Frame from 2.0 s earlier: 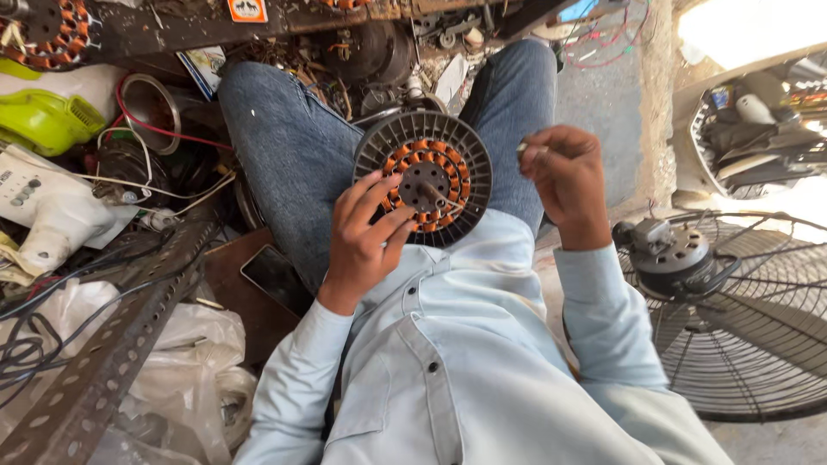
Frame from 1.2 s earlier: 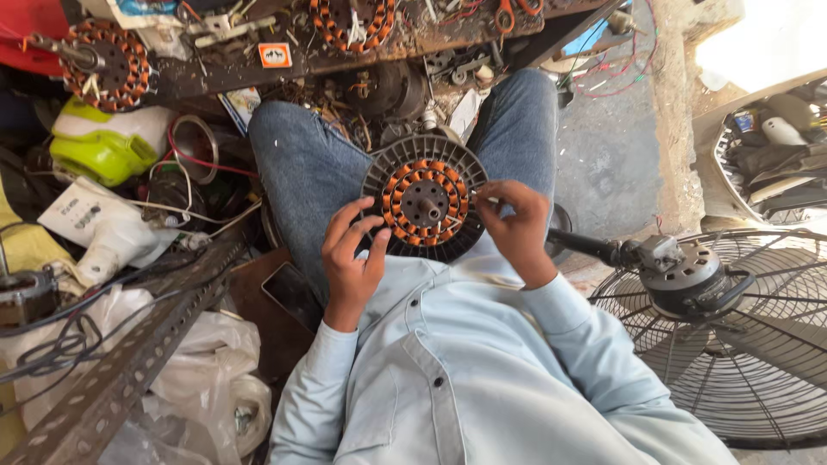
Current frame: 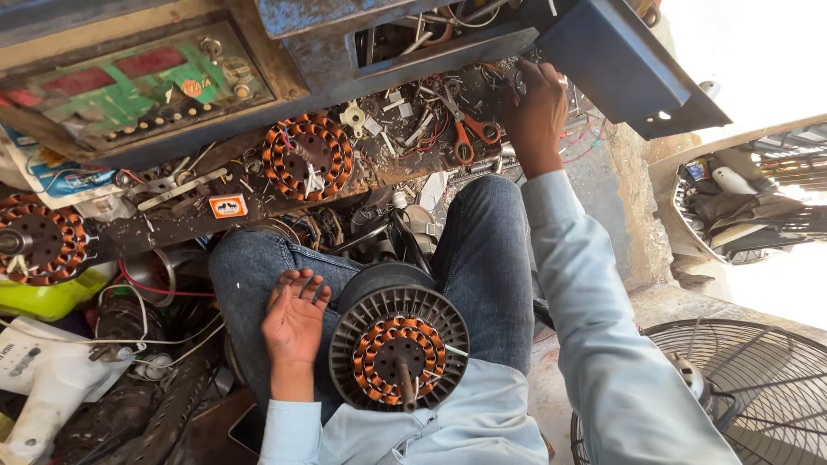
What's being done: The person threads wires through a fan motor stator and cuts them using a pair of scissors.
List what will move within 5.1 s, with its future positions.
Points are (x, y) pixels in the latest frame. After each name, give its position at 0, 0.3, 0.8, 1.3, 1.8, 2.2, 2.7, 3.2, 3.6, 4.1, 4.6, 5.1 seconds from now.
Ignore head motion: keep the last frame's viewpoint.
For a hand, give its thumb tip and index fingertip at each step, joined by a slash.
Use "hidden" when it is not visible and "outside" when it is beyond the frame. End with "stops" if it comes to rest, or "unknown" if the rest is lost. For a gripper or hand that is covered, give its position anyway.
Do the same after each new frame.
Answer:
bunch of thin coloured wires: hidden hidden hidden hidden hidden (358, 415) outside (287, 405) outside outside outside (371, 464)
left hand: (284, 288)/(293, 276) (286, 288)/(294, 274) (298, 290)/(296, 277) (498, 168)/(492, 123) (485, 285)/(460, 282) (355, 418)/(352, 408) (337, 447)/(342, 439) (274, 413)/(285, 406) (261, 448)/(269, 441) outside/(240, 459) outside outside
right hand: (508, 88)/(520, 64) (525, 74)/(522, 64) (530, 78)/(535, 74) (525, 104)/(528, 99) (552, 271)/(555, 268) (376, 421)/(377, 412) outside outside outside outside outside (387, 447)/(390, 434)

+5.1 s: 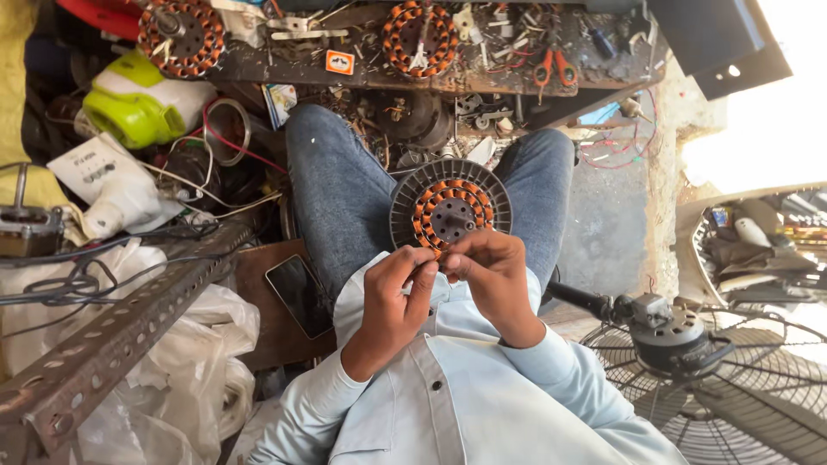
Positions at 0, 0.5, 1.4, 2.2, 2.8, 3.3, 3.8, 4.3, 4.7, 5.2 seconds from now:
orange-handled scissors: (554, 62) (554, 62) (554, 62) (571, 46) (570, 193) (460, 282) (466, 289) (473, 287) (475, 287) (478, 299)
bunch of thin coloured wires: (438, 264) (451, 258) (456, 255) (416, 255) (419, 258) (424, 271) (416, 278) (411, 277) (421, 287) (419, 278)
left hand: (434, 260)/(432, 261) (446, 254)/(446, 258) (444, 246)/(451, 249) (411, 230)/(415, 232) (411, 227)/(416, 224) (406, 250)/(410, 242) (434, 258)/(438, 252) (435, 261)/(439, 252) (431, 261)/(439, 259) (441, 269)/(444, 276)
right hand: (452, 260)/(456, 253) (468, 250)/(463, 234) (468, 250)/(476, 232) (568, 63)/(575, 63) (550, 223)/(568, 202) (466, 299)/(460, 264) (455, 309)/(456, 263) (465, 300)/(462, 257) (470, 297)/(462, 261) (460, 301)/(461, 262)

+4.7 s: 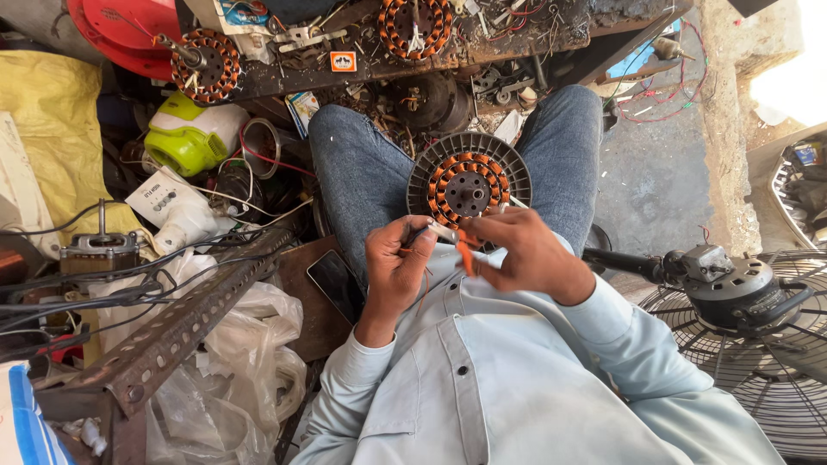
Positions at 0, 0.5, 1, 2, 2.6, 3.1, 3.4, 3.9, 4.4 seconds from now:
orange-handled scissors: (461, 244) (460, 254) (470, 255) (491, 185) (491, 185) (491, 185) (491, 185) (491, 185) (511, 180)
bunch of thin coloured wires: (424, 258) (419, 250) (434, 267) (441, 233) (446, 240) (392, 266) (409, 254) (434, 237) (430, 229)
left hand: (430, 232)/(438, 230) (438, 237)/(445, 246) (435, 236)/(444, 243) (449, 235)/(446, 250) (453, 247)/(453, 262) (410, 252)/(411, 267) (425, 239)/(425, 241) (435, 237)/(442, 242) (428, 230)/(441, 229)
right hand: (475, 265)/(461, 229) (465, 269)/(459, 229) (472, 276)/(465, 232) (468, 240)/(469, 219) (467, 228)/(471, 231) (622, 64)/(605, 76) (469, 209)/(463, 182) (482, 193)/(482, 193) (515, 210)/(523, 179)

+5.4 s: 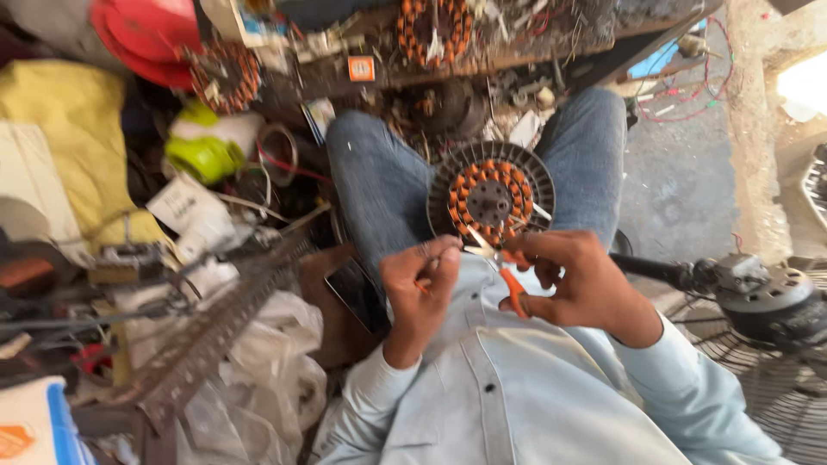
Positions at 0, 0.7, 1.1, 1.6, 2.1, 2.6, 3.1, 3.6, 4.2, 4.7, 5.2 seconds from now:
orange-handled scissors: (504, 270) (492, 264) (489, 259) (489, 274) (482, 263) (541, 247) (468, 274) (482, 263) (476, 259) (484, 261) (533, 192)
bunch of thin coloured wires: (450, 253) (437, 262) (440, 255) (460, 292) (456, 304) (455, 304) (441, 250) (437, 248) (441, 251) (442, 280) (450, 253)
left hand: (453, 248)/(457, 241) (463, 252)/(465, 243) (454, 252)/(459, 251) (459, 261)/(457, 277) (453, 255)/(451, 272) (453, 249)/(455, 269) (453, 226)/(452, 232) (452, 242)/(453, 240) (457, 245)/(455, 255) (450, 247)/(457, 266) (447, 251)/(453, 264)
right hand: (508, 302)/(505, 252) (498, 291)/(485, 249) (496, 280)/(485, 253) (493, 289)/(483, 251) (492, 272)/(489, 246) (527, 289)/(534, 236) (490, 299)/(478, 261) (488, 295)/(479, 260) (491, 279)/(483, 249) (490, 288)/(492, 249) (534, 216)/(546, 210)

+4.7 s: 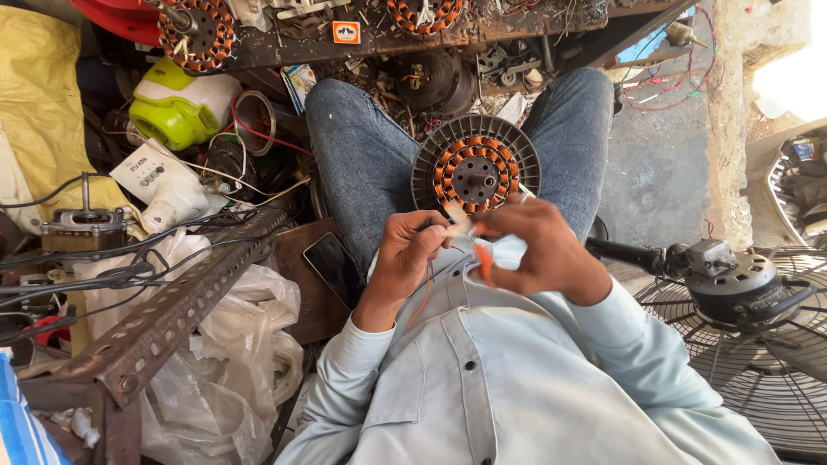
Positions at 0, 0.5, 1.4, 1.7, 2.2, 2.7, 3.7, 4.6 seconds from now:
orange-handled scissors: (477, 242) (526, 176) (514, 178) stops
bunch of thin coloured wires: (430, 261) (440, 233) (449, 261) (424, 277) (445, 264) (461, 314) (437, 277) (454, 240)
left hand: (440, 228)/(446, 247) (438, 231)/(442, 245) (436, 258)/(435, 268) (419, 265)/(413, 278) (440, 263)/(428, 280) (458, 299)/(459, 319) (422, 247)/(429, 265) (450, 247)/(458, 237)
right hand: (479, 270)/(483, 231) (525, 201)/(537, 196) (494, 263)/(517, 262) (576, 149)/(586, 103) (474, 237)/(457, 232) (498, 293)/(518, 278) (455, 236)/(449, 217) (460, 240)/(459, 237)

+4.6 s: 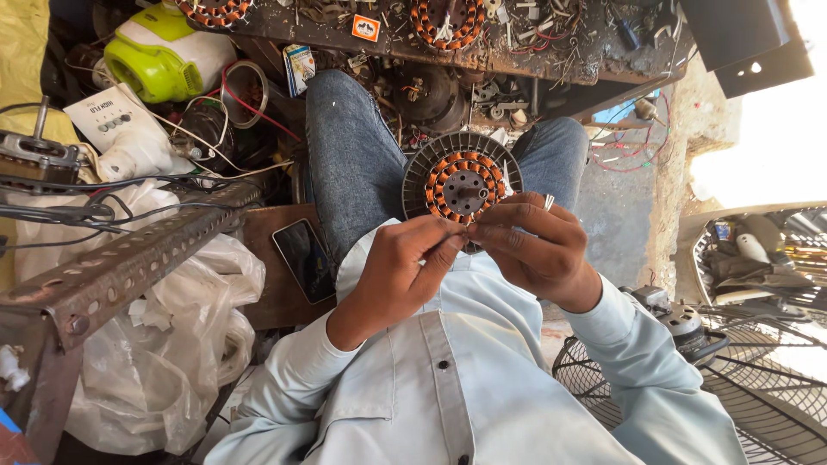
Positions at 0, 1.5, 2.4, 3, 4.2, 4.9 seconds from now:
bunch of thin coloured wires: (465, 232) (457, 235) (458, 237) (466, 245) (472, 236) (488, 217)
left hand: (460, 239)/(468, 231) (450, 233)/(457, 230) (456, 245)/(446, 247) (462, 246)/(459, 239) (469, 238)/(469, 231) (476, 230)/(489, 236)
right hand: (470, 234)/(474, 228) (466, 237)/(467, 233) (464, 253)/(465, 235) (467, 252)/(474, 228) (474, 247)/(483, 236) (504, 206)/(486, 203)

